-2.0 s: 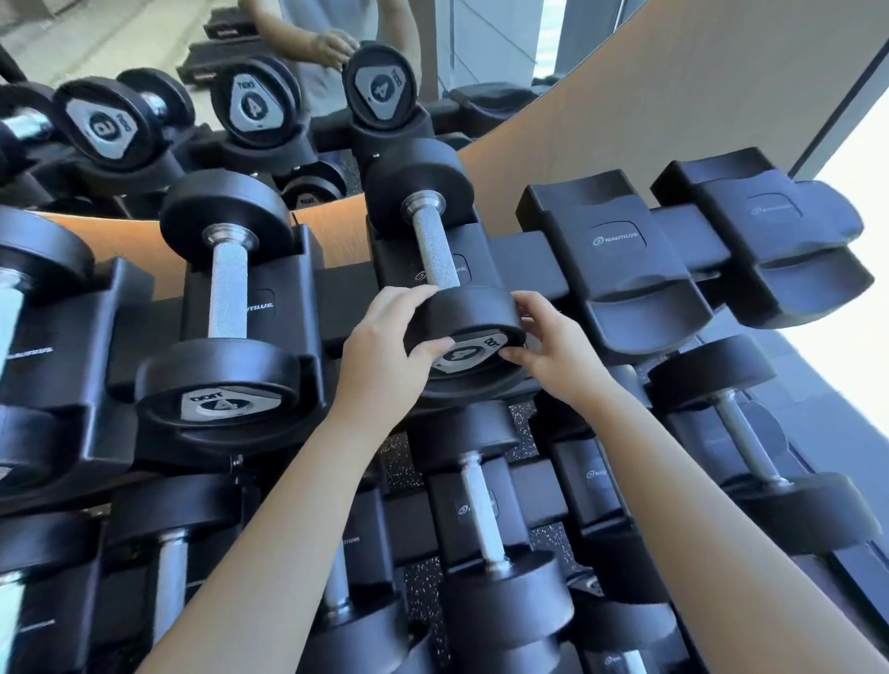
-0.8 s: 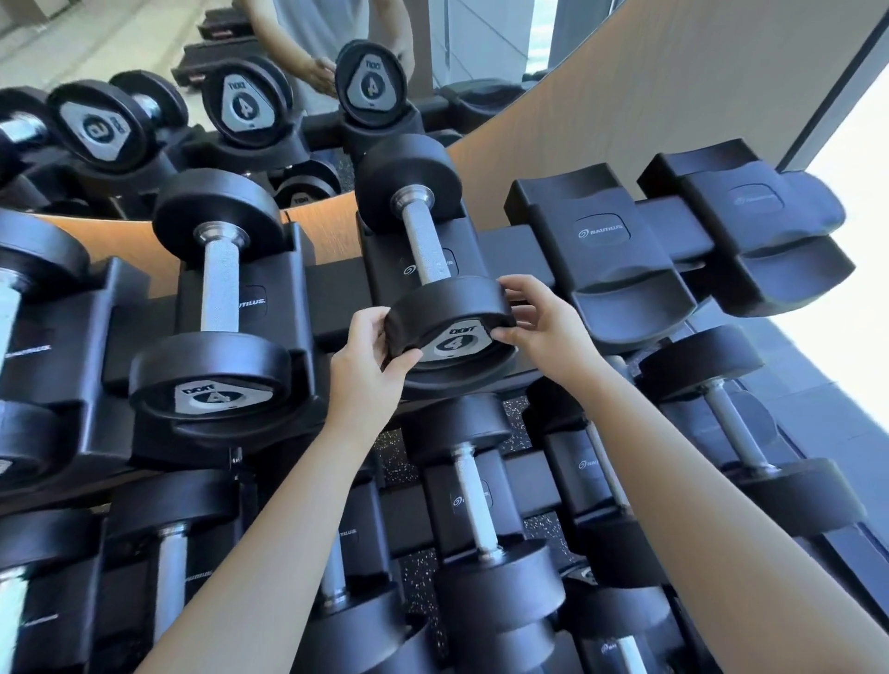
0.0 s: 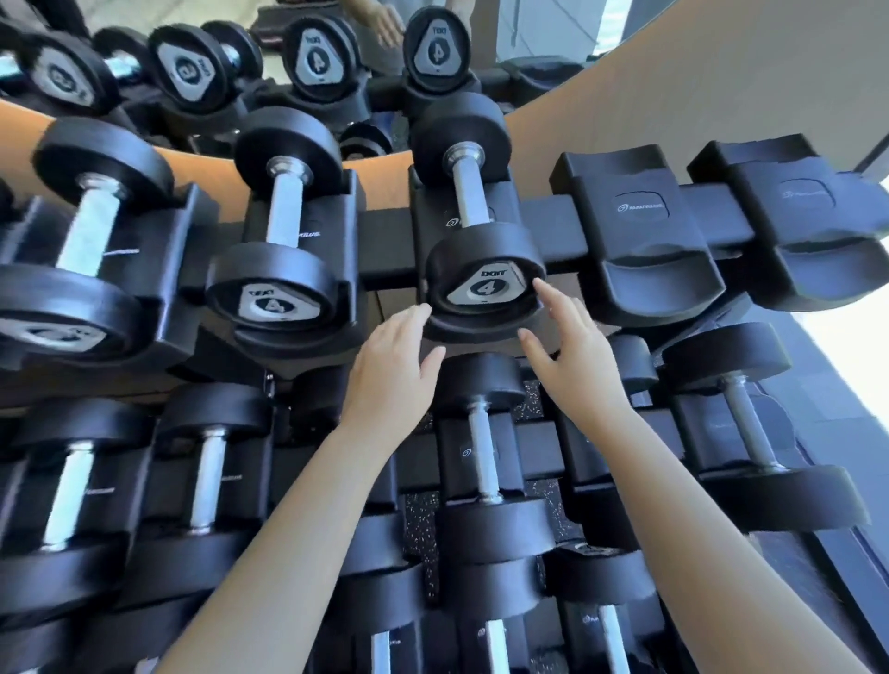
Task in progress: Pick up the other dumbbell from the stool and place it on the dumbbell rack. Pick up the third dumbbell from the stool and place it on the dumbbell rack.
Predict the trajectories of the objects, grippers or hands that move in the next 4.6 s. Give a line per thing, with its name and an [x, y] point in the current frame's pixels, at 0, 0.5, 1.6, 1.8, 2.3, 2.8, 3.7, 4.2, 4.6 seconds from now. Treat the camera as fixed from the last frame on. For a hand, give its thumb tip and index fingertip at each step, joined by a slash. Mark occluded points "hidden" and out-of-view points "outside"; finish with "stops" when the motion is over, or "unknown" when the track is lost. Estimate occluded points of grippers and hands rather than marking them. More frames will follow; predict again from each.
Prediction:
left hand: [434, 346]/[424, 302] [331, 523]/[320, 470] outside outside unknown
right hand: [521, 333]/[534, 281] [419, 507]/[432, 440] outside outside unknown

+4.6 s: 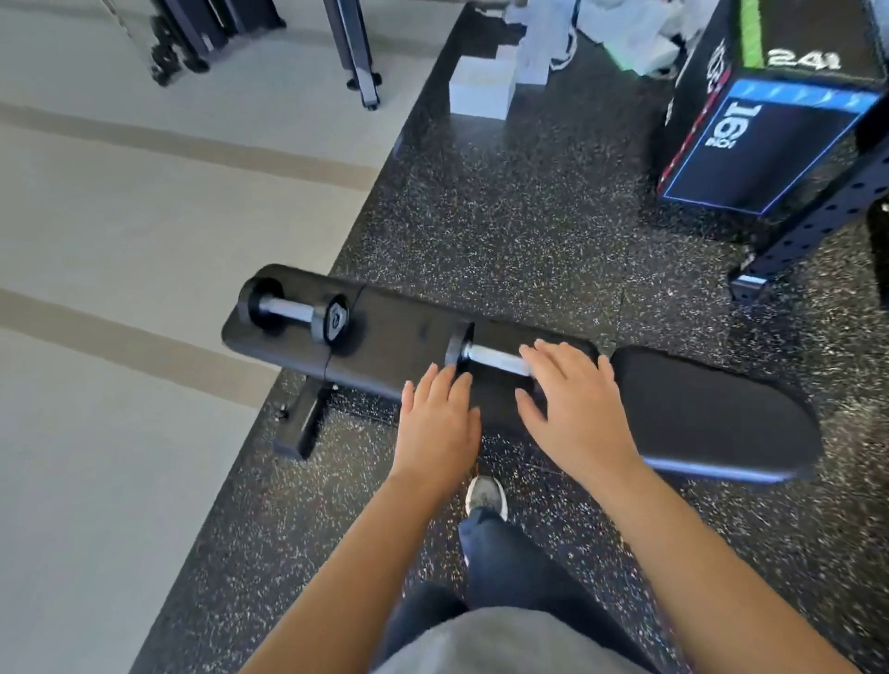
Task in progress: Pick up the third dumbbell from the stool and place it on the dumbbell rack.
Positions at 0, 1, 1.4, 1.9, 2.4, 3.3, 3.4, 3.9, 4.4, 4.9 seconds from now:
small black dumbbell marked 2: [501, 361] [501, 361] [502, 358] [517, 321] [577, 304] outside outside outside hidden hidden
left hand: [471, 401]/[462, 362] [465, 353]/[464, 325] [465, 344]/[467, 321] [487, 272]/[495, 240] [540, 214]/[561, 166] outside outside unknown
right hand: [522, 391]/[525, 348] [486, 356]/[488, 338] [485, 362]/[482, 347] [491, 315]/[499, 300] [541, 285]/[553, 256] outside outside unknown

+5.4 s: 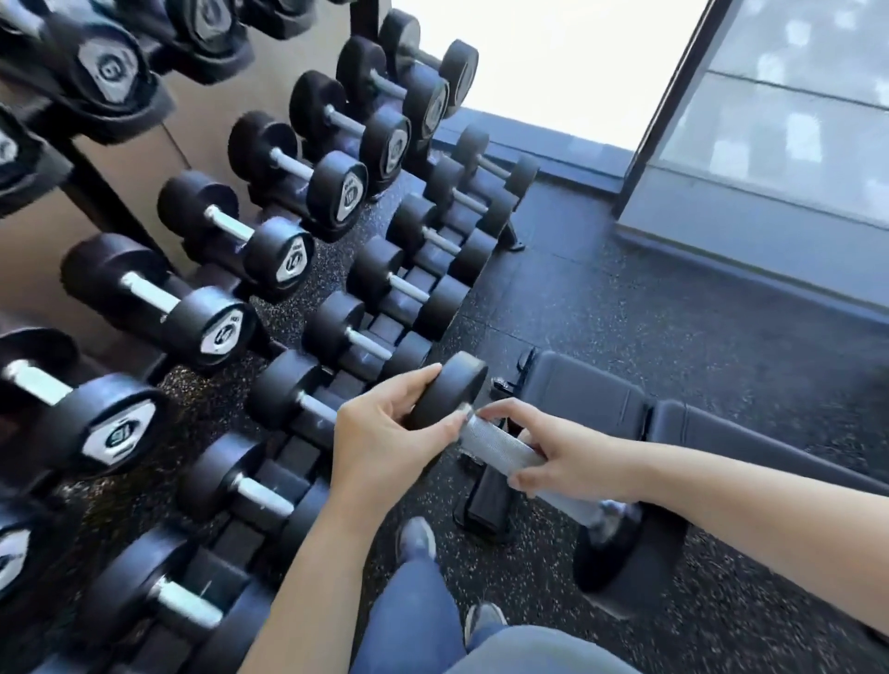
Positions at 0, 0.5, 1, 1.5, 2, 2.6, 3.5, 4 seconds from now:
small black dumbbell marked 2: [536, 474] [464, 254] [493, 185] [558, 113] [570, 70] [540, 12] outside outside
left hand: [473, 416]/[453, 365] [426, 199]/[419, 162] [466, 142]/[466, 105] [537, 79]/[540, 44] [553, 44]/[556, 17] outside outside outside
right hand: [504, 472]/[474, 411] [446, 265]/[438, 226] [478, 198]/[474, 167] [541, 129]/[541, 100] [556, 83]/[555, 67] [528, 27]/[517, 14] outside outside

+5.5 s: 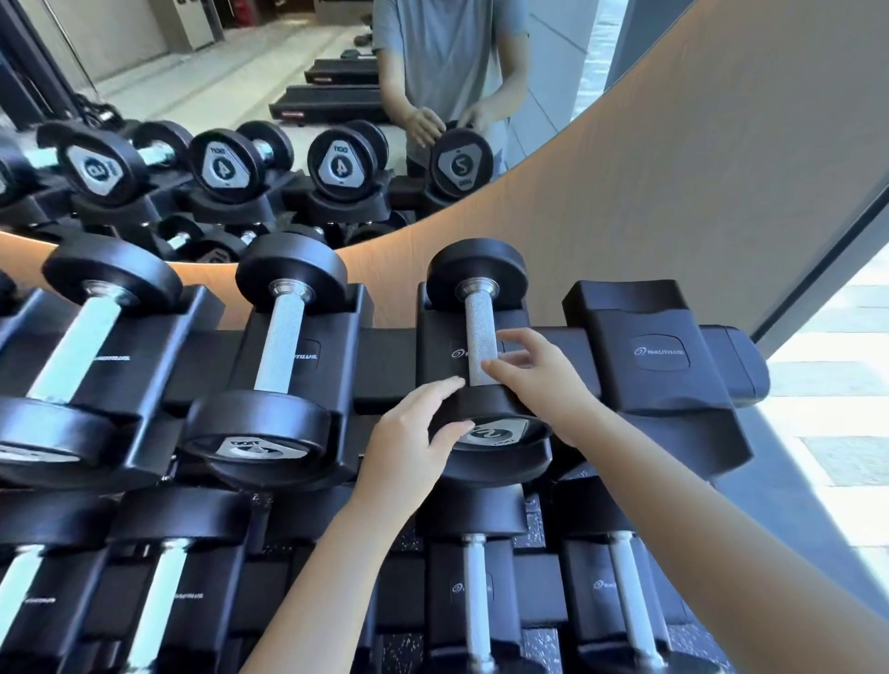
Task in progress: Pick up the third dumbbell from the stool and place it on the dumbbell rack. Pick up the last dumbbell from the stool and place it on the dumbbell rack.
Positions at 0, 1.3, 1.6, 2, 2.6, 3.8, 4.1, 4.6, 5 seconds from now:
left hand: [468, 420]/[466, 375] [489, 426]/[479, 370] [486, 418]/[483, 378] [462, 430]/[460, 384] [462, 430]/[450, 388] [415, 623]/[413, 571] outside outside unknown
right hand: [479, 358]/[486, 332] [497, 427]/[504, 387] [507, 446]/[518, 412] [510, 429]/[520, 392] [515, 437]/[522, 394] [488, 623]/[504, 550] outside outside unknown

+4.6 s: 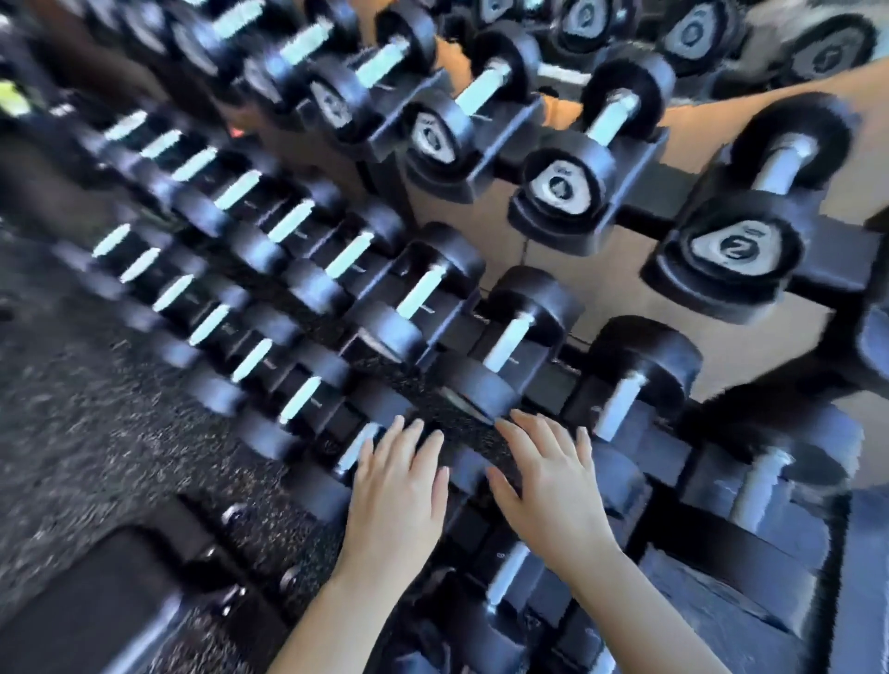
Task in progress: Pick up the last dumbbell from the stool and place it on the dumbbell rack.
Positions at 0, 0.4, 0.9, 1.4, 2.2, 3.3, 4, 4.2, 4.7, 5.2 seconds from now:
left hand: [438, 479]/[433, 441] [255, 601]/[240, 561] outside outside outside outside outside outside outside outside
right hand: [493, 465]/[500, 420] [309, 564]/[301, 512] [12, 613]/outside outside outside outside outside outside outside outside

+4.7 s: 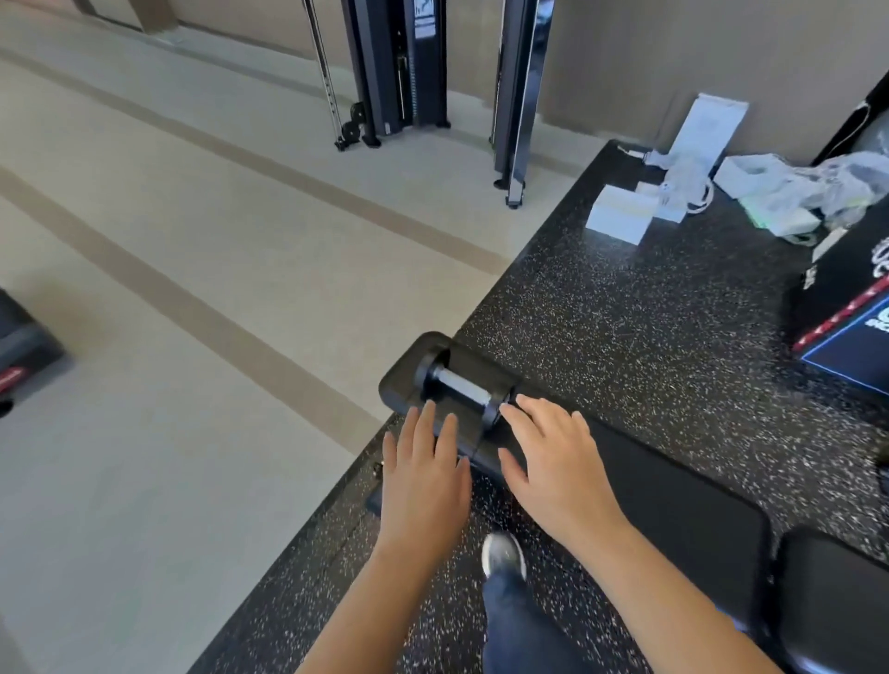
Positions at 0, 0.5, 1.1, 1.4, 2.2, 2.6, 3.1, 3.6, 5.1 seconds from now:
small black dumbbell marked 2: [464, 388] [464, 388] [464, 388] [467, 385] [458, 342] [440, 299] [394, 335] [387, 597] hidden
left hand: [460, 472]/[448, 427] [446, 365]/[433, 341] [440, 388]/[432, 366] [438, 376]/[432, 352] [419, 331]/[403, 311] [395, 294]/[373, 271] [338, 343]/[306, 318] outside unknown
right hand: [501, 445]/[503, 403] [472, 331]/[470, 316] [443, 373]/[444, 363] [448, 383]/[447, 366] [436, 347]/[421, 334] [418, 310]/[392, 300] [372, 370]/[326, 368] [400, 639]/outside unknown

